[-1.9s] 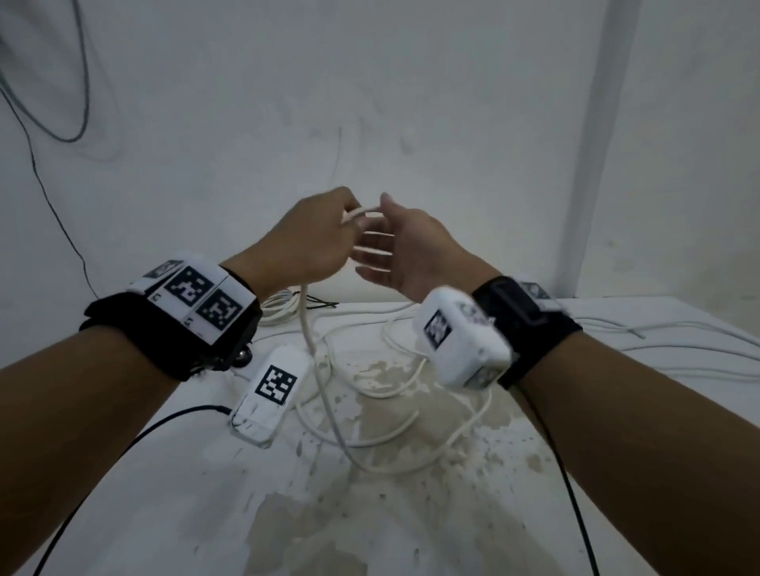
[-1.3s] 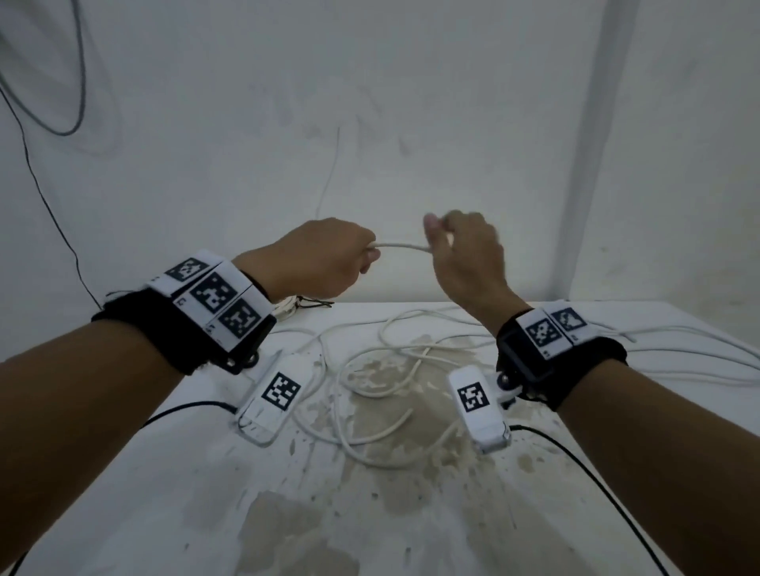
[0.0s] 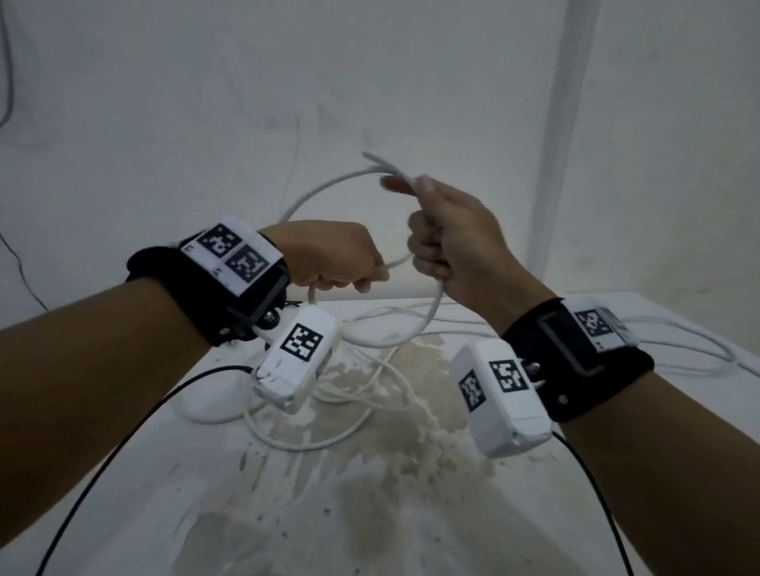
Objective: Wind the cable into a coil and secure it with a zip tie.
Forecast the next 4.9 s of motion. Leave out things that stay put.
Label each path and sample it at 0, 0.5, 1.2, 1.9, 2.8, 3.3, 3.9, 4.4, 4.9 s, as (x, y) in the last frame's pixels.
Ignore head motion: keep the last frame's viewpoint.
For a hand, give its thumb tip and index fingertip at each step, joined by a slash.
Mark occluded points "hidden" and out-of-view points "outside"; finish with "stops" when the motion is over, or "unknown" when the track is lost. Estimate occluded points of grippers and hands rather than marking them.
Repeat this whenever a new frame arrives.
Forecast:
white cable: (374, 343) (355, 323) (338, 322) (333, 326) (340, 311) (394, 238) (412, 247) (359, 258) (338, 279)
left hand: (386, 274)/(364, 294) (337, 246)/(349, 267) (329, 197)/(332, 227) (342, 204)/(341, 214) (345, 184)/(332, 198) (383, 259)/(397, 317) (384, 194)/(394, 207) (336, 177)/(341, 186) (315, 155)/(334, 175)
right hand: (419, 185)/(390, 193) (437, 295)/(431, 295) (396, 193)/(366, 216) (366, 202)/(349, 233) (346, 180)/(340, 233) (452, 151)/(433, 177) (500, 145)/(477, 178) (448, 193)/(430, 219) (392, 195)/(382, 227)

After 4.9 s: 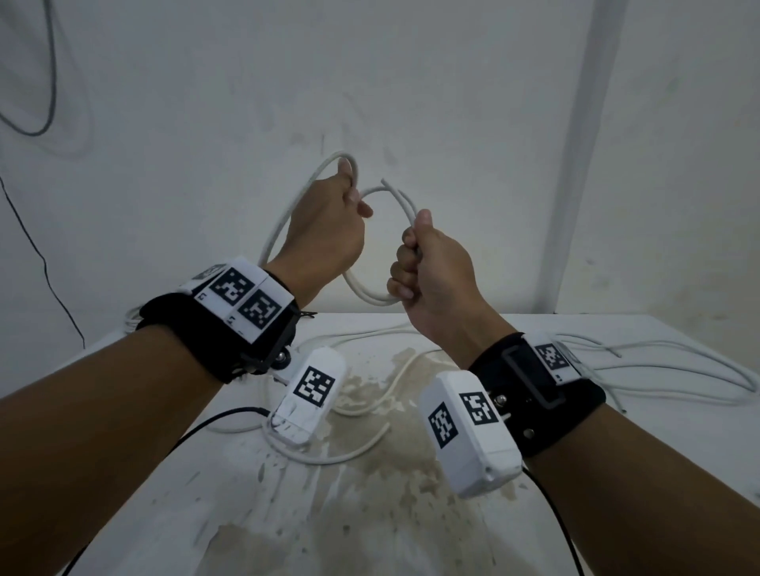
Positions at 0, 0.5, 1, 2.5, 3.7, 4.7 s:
white cable: (366, 295) (355, 317) (354, 331) (376, 300) (390, 291) (468, 248)
left hand: (350, 175)/(366, 193) (369, 177)/(366, 228) (377, 207)/(374, 244) (412, 228)/(390, 264) (399, 206)/(390, 228) (387, 279)/(403, 258)
right hand: (422, 215)/(413, 245) (399, 234)/(402, 267) (391, 245)/(390, 282) (420, 221)/(392, 237) (413, 228)/(387, 253) (542, 209)/(523, 216)

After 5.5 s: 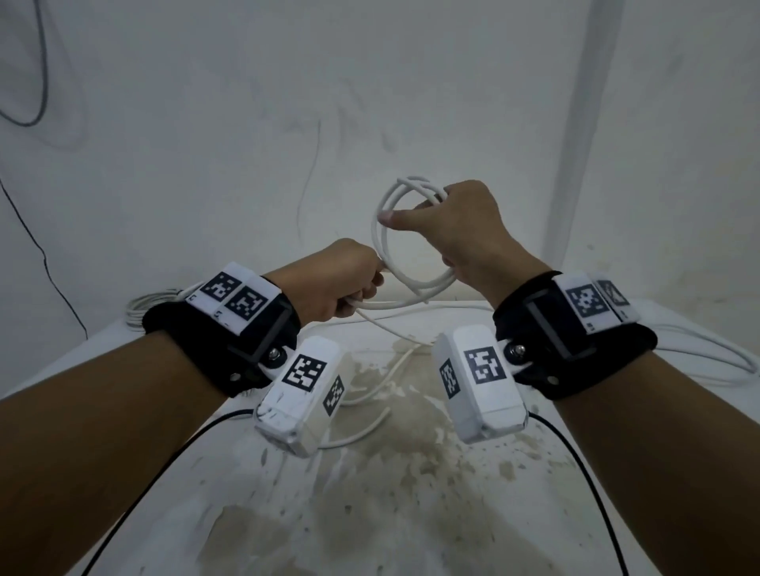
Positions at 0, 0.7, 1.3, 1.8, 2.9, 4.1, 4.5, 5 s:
white cable: (413, 243) (411, 259) (416, 280) (407, 241) (403, 213) (362, 251) (361, 251) (355, 267)
left hand: (377, 266)/(383, 281) (372, 234)/(382, 271) (376, 188)/(393, 227) (371, 254)/(382, 273) (348, 239)/(359, 235) (339, 202)/(362, 209) (340, 202)/(353, 217) (393, 188)/(376, 223)
right hand: (380, 207)/(425, 218) (381, 236)/(428, 242) (434, 267)/(443, 266) (466, 153)/(454, 189) (459, 181)/(440, 211) (404, 204)/(406, 243) (402, 202)/(400, 240) (386, 195)/(392, 238)

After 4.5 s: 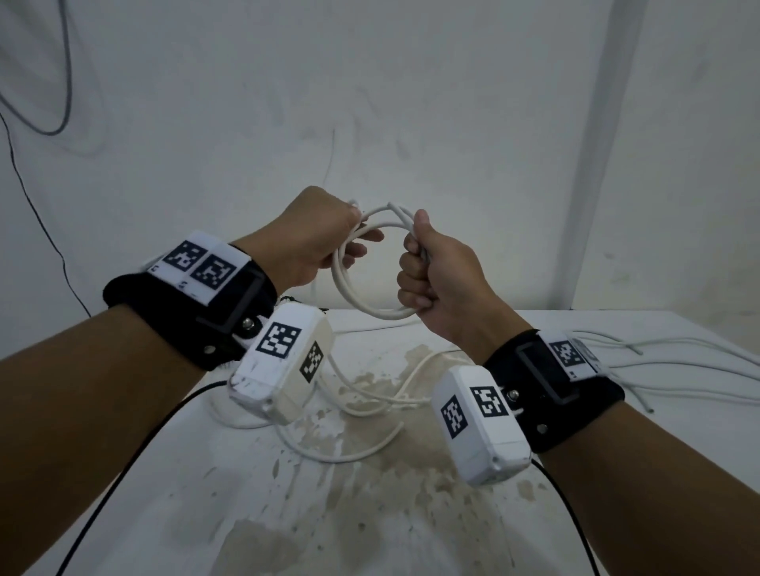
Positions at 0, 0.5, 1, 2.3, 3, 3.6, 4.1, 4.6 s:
white cable: (378, 261) (371, 278) (379, 257) (437, 218) (433, 248) (400, 256) (382, 261) (379, 259)
left hand: (356, 211)/(369, 226) (412, 197)/(393, 233) (385, 171)/(390, 216) (391, 276)/(409, 288) (398, 207)/(426, 214) (381, 196)/(408, 211) (400, 191)/(395, 217) (383, 178)/(378, 209)
right hand: (420, 212)/(418, 251) (404, 205)/(410, 249) (431, 211)/(427, 244) (505, 195)/(477, 217) (492, 207)/(473, 247) (451, 210)/(440, 254) (440, 207)/(411, 250) (422, 220)/(417, 234)

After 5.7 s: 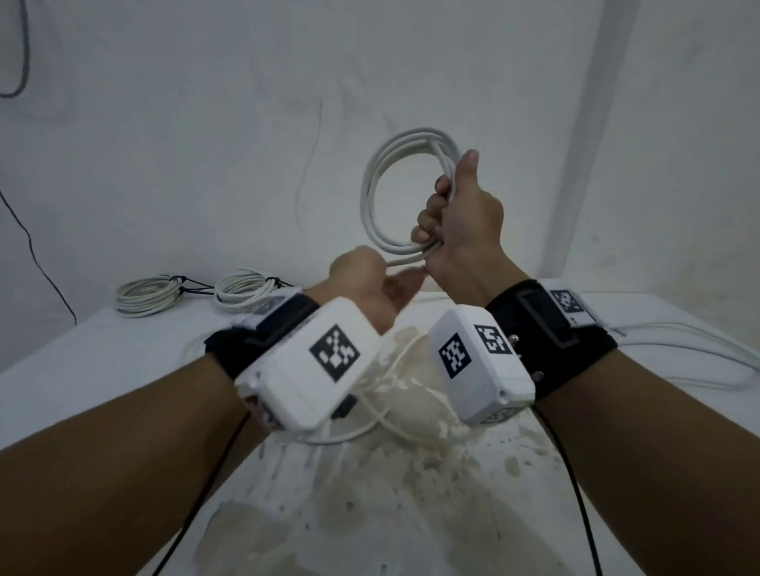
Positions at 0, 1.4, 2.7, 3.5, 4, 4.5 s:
white cable: (410, 194) (370, 256) (377, 237) (379, 271) (396, 268) (418, 290)
left hand: (381, 267)/(401, 261) (386, 179)/(391, 218) (363, 158)/(373, 184) (398, 223)/(392, 235) (391, 211)/(386, 231) (425, 235)/(418, 255)
right hand: (473, 153)/(443, 191) (410, 207)/(403, 249) (420, 196)/(397, 223) (412, 191)/(394, 245) (444, 221)/(420, 254) (456, 253)/(436, 278)

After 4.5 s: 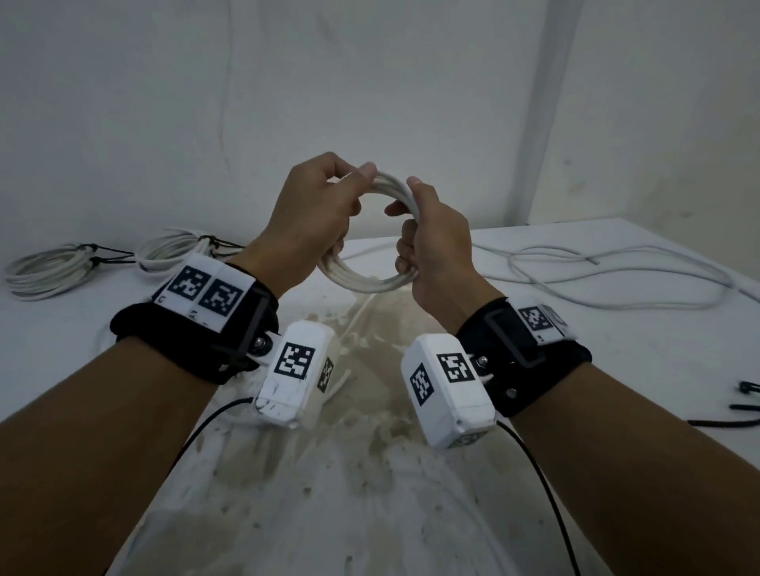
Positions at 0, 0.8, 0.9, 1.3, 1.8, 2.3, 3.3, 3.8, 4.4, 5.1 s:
white cable: (369, 233) (354, 238) (354, 239) (386, 260) (408, 270) (410, 274) (338, 242) (323, 230) (325, 229) (329, 235)
black zip tie: hidden hidden hidden hidden hidden (683, 357) (351, 212) (317, 205) (324, 196) (323, 200)
left hand: (370, 160)/(365, 187) (344, 158)/(342, 195) (345, 157)/(343, 193) (397, 178)/(387, 209) (425, 183)/(412, 216) (427, 189)/(412, 223) (342, 172)/(335, 199) (316, 157)/(321, 191) (307, 152)/(316, 185) (300, 164)/(312, 193)
right hand: (411, 182)/(390, 216) (400, 184)/(363, 217) (400, 191)/(367, 219) (479, 255)/(475, 285) outside (724, 304)/(725, 313) (346, 167)/(351, 164) (337, 166)/(338, 153) (335, 136)/(321, 133) (322, 168)/(312, 166)

